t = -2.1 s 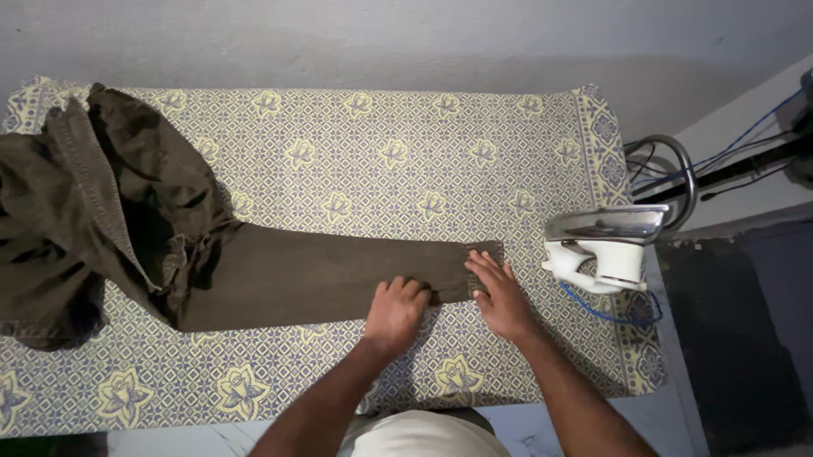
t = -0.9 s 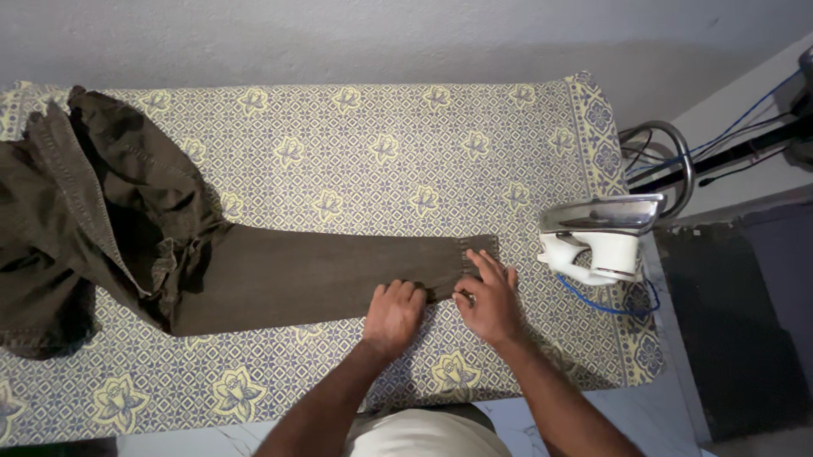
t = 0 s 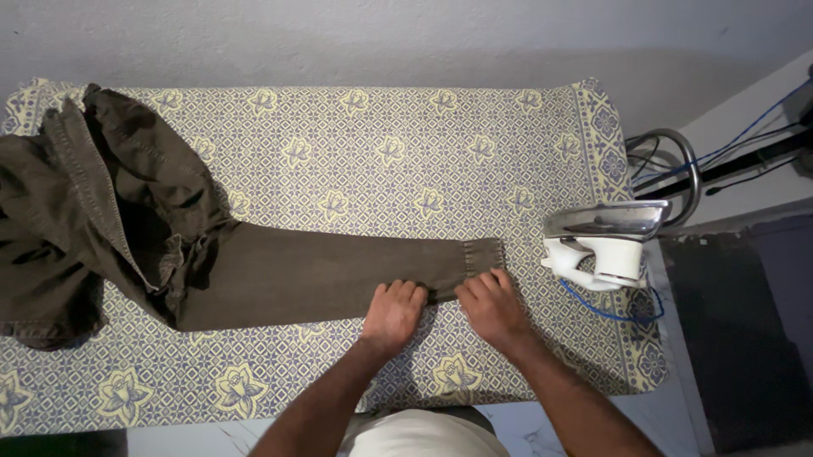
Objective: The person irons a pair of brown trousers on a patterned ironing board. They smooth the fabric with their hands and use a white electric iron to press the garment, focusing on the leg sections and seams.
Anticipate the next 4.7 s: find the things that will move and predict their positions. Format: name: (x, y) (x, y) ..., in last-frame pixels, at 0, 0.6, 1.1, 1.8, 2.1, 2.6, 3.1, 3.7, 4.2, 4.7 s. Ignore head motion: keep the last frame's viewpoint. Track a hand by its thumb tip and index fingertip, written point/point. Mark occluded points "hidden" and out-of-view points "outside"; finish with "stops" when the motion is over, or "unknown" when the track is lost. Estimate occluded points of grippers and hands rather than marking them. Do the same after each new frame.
left hand: (416, 307)/(421, 295) (399, 326)/(405, 312) (417, 297)/(412, 288) (413, 298)/(416, 291) (410, 297)/(414, 286) (406, 302)/(407, 297) (385, 309)/(389, 299) (398, 317)/(408, 295) (395, 322)/(399, 303) (378, 330)/(379, 316)

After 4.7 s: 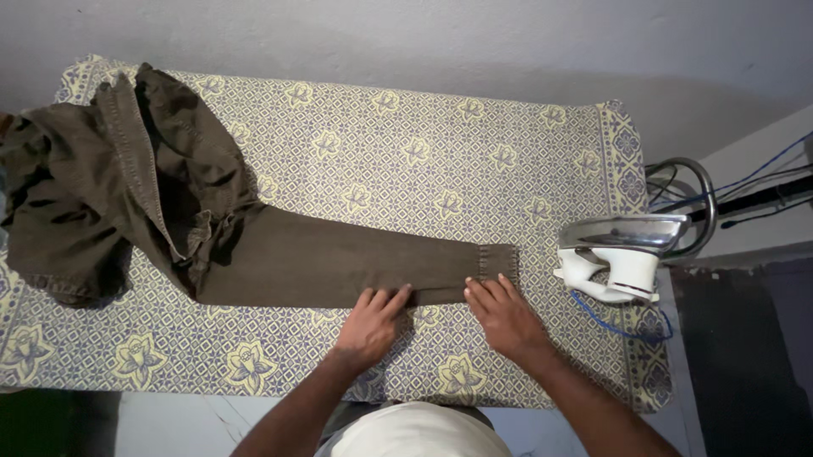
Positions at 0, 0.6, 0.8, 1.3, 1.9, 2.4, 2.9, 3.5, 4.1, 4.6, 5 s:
white and chrome electric iron: (619, 256) (619, 256) (619, 256) (619, 256) (619, 256) (619, 256) (619, 256) (615, 245) (482, 292) (467, 300) (467, 304)
left hand: (389, 326)/(391, 313) (417, 297)/(418, 291) (420, 297)/(420, 292) (411, 304)/(411, 299) (373, 312)/(384, 287) (455, 335)/(448, 284) (429, 336)/(416, 285) (428, 337)/(414, 286) (427, 334)/(412, 283) (406, 336)/(390, 289) (394, 333)/(376, 288)
right hand: (484, 314)/(468, 289) (484, 314)/(470, 292) (484, 314)/(471, 292) (483, 311)/(465, 283) (479, 311)/(460, 279) (476, 315)/(463, 281) (499, 318)/(476, 285) (601, 254)/(612, 246) (481, 274)/(486, 287) (465, 278)/(468, 291) (465, 278)/(468, 291)

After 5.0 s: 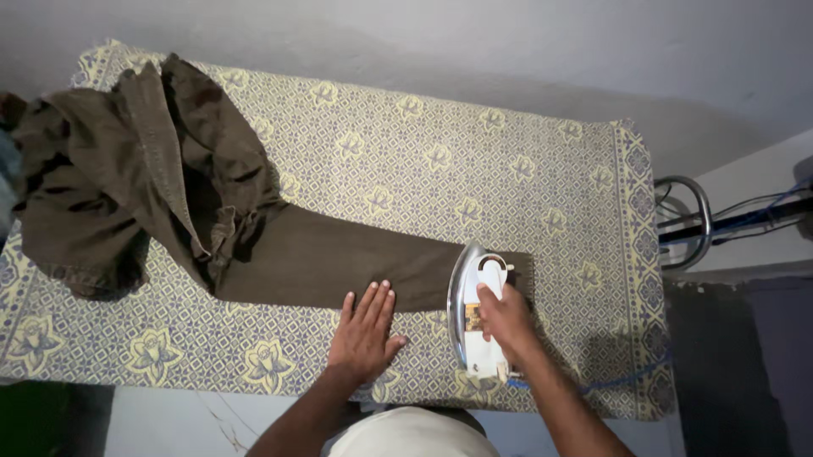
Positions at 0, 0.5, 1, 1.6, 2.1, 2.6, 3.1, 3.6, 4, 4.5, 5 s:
white and chrome electric iron: (480, 312) (477, 317) (480, 315) (454, 314) (473, 317) (508, 316) (488, 307) (447, 317) (427, 309) (407, 299) (391, 291)
left hand: (405, 338)/(388, 291) (409, 316)/(396, 290) (421, 297)/(425, 292) (393, 299)/(398, 291) (388, 301)/(393, 287) (413, 295)/(420, 284) (409, 314)/(408, 274) (383, 324)/(373, 281) (356, 311)/(342, 273) (335, 313)/(319, 277) (318, 314)/(299, 278)
right hand: (479, 287)/(481, 299) (476, 291)/(478, 303) (478, 294)/(481, 305) (451, 291)/(456, 303) (472, 296)/(479, 313) (513, 293)/(515, 308) (488, 284)/(492, 297) (442, 293)/(445, 303) (422, 288)/(427, 299) (403, 271)/(405, 283) (391, 268)/(393, 281)

